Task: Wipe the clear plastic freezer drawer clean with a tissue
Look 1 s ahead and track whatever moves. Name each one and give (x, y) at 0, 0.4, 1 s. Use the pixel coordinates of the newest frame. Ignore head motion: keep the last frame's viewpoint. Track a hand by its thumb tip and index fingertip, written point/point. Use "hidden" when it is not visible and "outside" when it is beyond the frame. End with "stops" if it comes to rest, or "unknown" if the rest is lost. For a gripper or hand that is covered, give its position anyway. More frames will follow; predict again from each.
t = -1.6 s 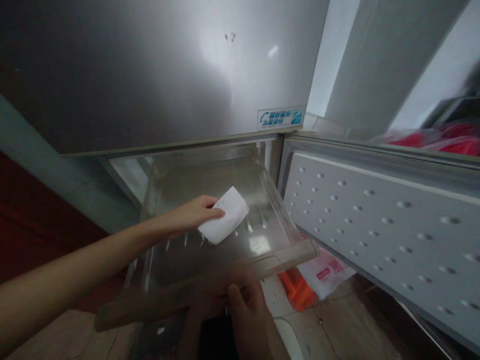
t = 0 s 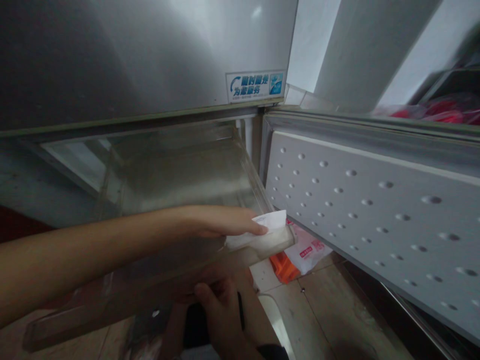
white tissue: (264, 230) (263, 225) (241, 233)
left hand: (269, 235)/(262, 245) (266, 226)/(253, 235) (238, 234)/(237, 253)

